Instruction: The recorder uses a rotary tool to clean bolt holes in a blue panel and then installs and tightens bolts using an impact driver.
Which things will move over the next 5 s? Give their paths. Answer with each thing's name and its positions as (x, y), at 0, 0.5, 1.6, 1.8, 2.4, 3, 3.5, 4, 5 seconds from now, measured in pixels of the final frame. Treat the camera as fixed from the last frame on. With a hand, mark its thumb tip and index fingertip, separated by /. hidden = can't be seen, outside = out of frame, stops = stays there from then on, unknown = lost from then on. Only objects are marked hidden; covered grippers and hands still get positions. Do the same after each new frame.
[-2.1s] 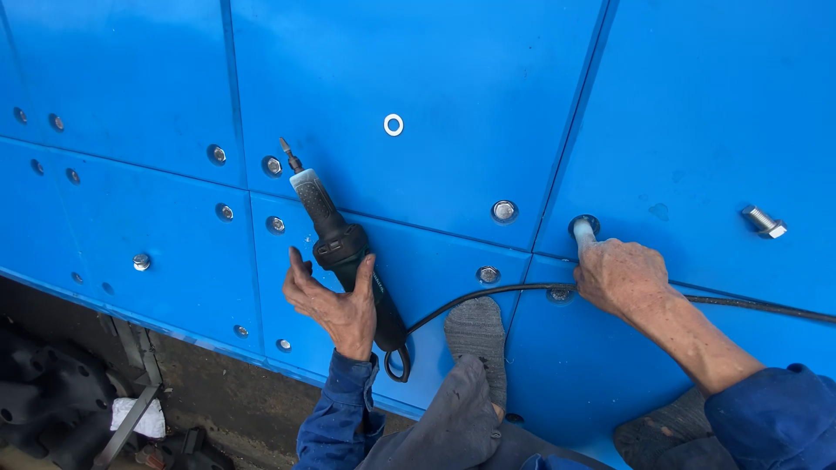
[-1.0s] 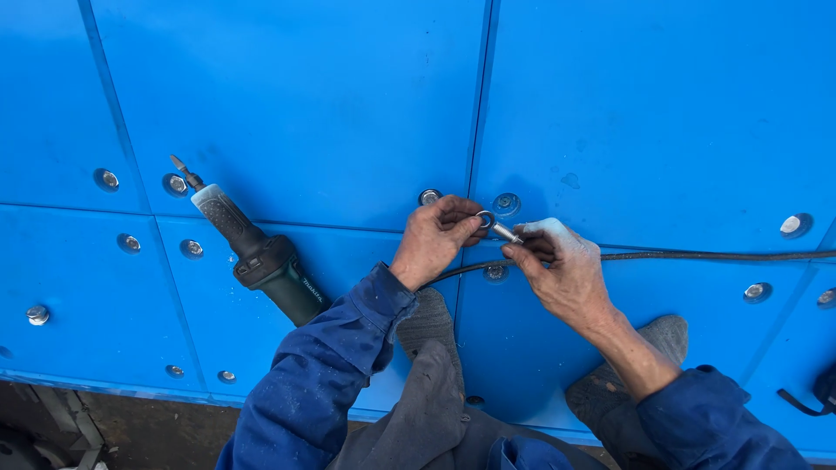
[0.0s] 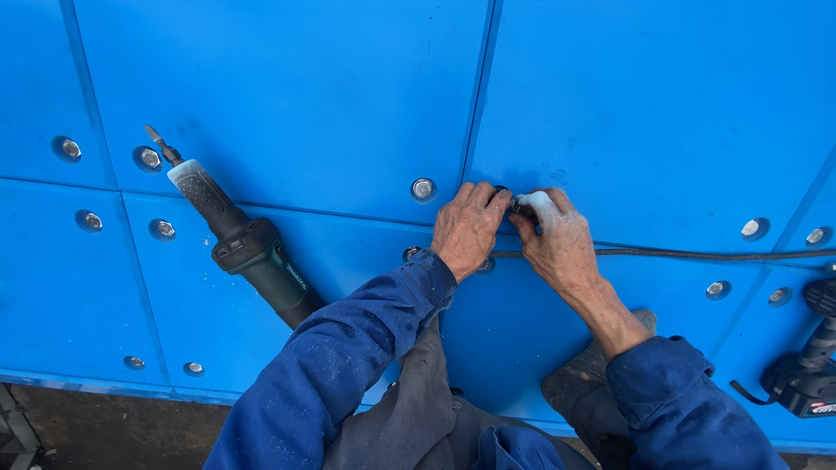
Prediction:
silver hex bolt: (513, 204) (507, 201) (497, 201) (499, 195) hidden hidden hidden (486, 211) (496, 192)
left hand: (490, 213)/(505, 189) (487, 203)/(496, 186) (459, 206)/(461, 186) (458, 205)/(459, 184) (446, 213)/(450, 198) (440, 197)/(442, 185) (443, 212)/(446, 196) (442, 216)/(445, 197) (452, 203)/(456, 185)
right hand: (514, 216)/(521, 201) (512, 215)/(519, 200) (504, 208)/(512, 201) (503, 204)/(516, 195) (494, 225)/(491, 214) (506, 222)/(508, 207) (493, 221)/(504, 209) (478, 224)/(498, 209) (487, 202)/(514, 204)

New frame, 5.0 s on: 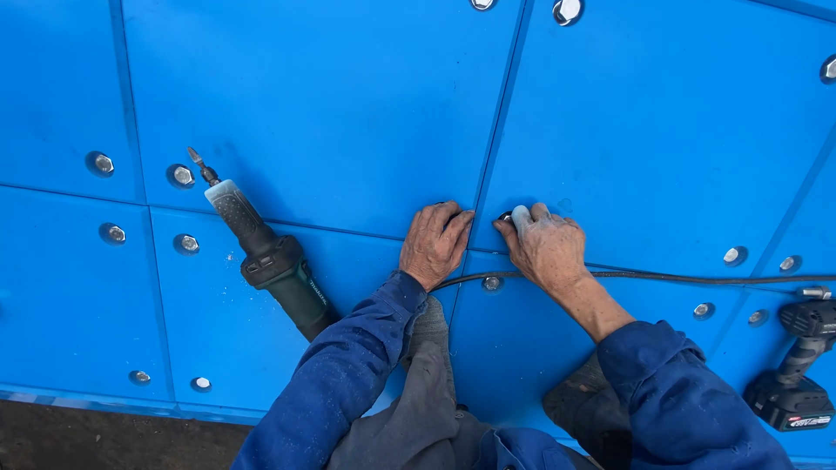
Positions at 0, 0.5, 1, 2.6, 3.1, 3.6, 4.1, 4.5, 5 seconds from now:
black cordless impact driver: (802, 355) (802, 355) (802, 355) (808, 361) (788, 367) (766, 373) (742, 379) (567, 299) (568, 276)
left hand: (467, 230)/(471, 213) (466, 231)/(470, 213) (465, 233)/(469, 215) (496, 233)/(494, 213) (491, 242)/(490, 221) (491, 242)/(479, 228) (466, 248)/(457, 237) (411, 217)/(392, 192) (416, 223)/(400, 193)
right hand: (499, 229)/(523, 231) (502, 231)/(518, 224) (504, 237)/(515, 228) (777, 290)/(788, 279) unknown

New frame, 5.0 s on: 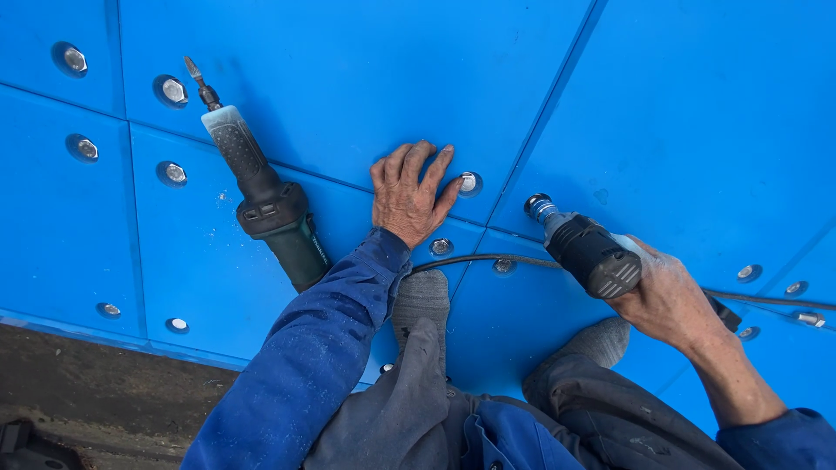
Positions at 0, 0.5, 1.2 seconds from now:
black cordless impact driver: (601, 261) (584, 253) (586, 251)
right hand: (602, 280)/(603, 252) (602, 276)/(590, 230) (609, 279)/(593, 230)

